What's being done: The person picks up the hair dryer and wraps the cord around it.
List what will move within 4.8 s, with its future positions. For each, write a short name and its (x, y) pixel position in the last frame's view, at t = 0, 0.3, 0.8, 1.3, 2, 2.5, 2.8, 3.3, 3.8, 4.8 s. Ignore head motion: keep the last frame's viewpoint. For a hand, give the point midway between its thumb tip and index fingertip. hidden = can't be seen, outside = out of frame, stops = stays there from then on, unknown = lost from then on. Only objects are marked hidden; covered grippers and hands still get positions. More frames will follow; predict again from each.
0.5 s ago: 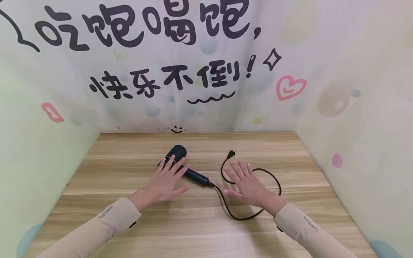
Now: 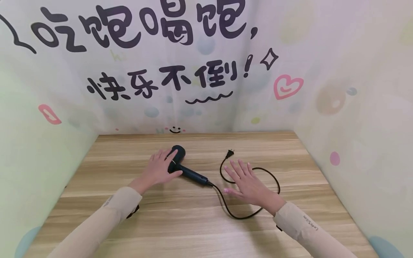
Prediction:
dark teal corded hair dryer: (181, 168) (181, 168) (179, 168) (179, 168) (179, 165) (184, 162) (185, 161) (184, 164) (188, 167) (195, 170)
left hand: (179, 160) (174, 155) (173, 155) (171, 157) (171, 154) (174, 151) (177, 154) (174, 154) (179, 159) (186, 162)

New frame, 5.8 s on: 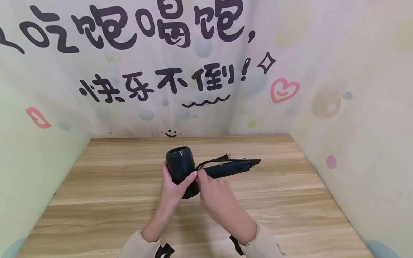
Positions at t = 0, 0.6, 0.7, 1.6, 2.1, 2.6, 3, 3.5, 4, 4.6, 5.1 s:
dark teal corded hair dryer: (197, 174) (195, 173) (194, 174) (199, 177) (200, 186) (198, 186) (208, 193) (206, 185) (197, 174) (193, 163) (189, 163)
left hand: (183, 164) (181, 163) (181, 163) (185, 166) (188, 170) (188, 169) (200, 175) (197, 169) (187, 161) (180, 152) (176, 152)
right hand: (199, 181) (196, 190) (197, 190) (201, 186) (209, 190) (223, 181) (218, 177) (215, 185) (215, 190) (195, 203) (192, 196)

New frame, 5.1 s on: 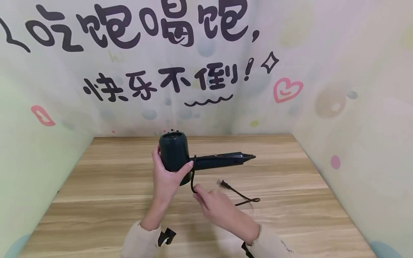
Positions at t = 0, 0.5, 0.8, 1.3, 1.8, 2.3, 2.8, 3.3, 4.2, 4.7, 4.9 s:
dark teal corded hair dryer: (192, 163) (196, 174) (198, 180) (202, 193) (204, 196) (203, 192) (202, 185) (200, 175) (200, 172) (202, 177) (204, 183)
left hand: (178, 152) (183, 160) (187, 166) (196, 173) (198, 177) (196, 173) (193, 169) (189, 161) (186, 161) (188, 164) (192, 167)
right hand: (194, 196) (202, 179) (212, 181) (213, 181) (219, 184) (218, 184) (221, 187) (215, 190) (199, 196) (204, 188) (211, 180)

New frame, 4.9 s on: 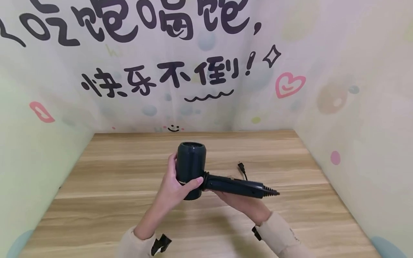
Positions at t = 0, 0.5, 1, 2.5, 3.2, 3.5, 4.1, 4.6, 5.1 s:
dark teal corded hair dryer: (204, 180) (203, 193) (205, 189) (194, 161) (196, 167) (198, 178) (202, 199) (204, 199) (203, 192)
left hand: (192, 164) (198, 172) (198, 169) (181, 151) (180, 156) (185, 161) (198, 175) (200, 175) (198, 169)
right hand: (211, 177) (221, 181) (225, 181) (206, 189) (203, 183) (209, 178) (209, 186) (214, 184) (213, 186)

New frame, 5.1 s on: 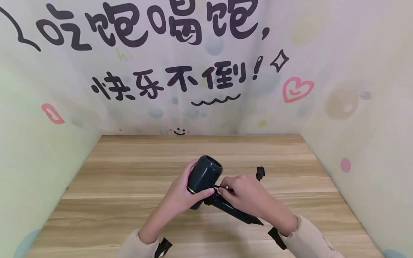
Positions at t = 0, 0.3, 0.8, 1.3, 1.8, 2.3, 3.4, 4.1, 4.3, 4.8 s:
dark teal corded hair dryer: (210, 196) (206, 187) (203, 179) (203, 178) (197, 173) (202, 179) (211, 198) (206, 182) (205, 179) (205, 178)
left hand: (205, 172) (198, 167) (193, 163) (191, 162) (184, 161) (189, 166) (202, 177) (197, 167) stops
right hand: (220, 190) (218, 192) (206, 198) (200, 200) (200, 195) (208, 195) (221, 189) (215, 172) (214, 170) (212, 169)

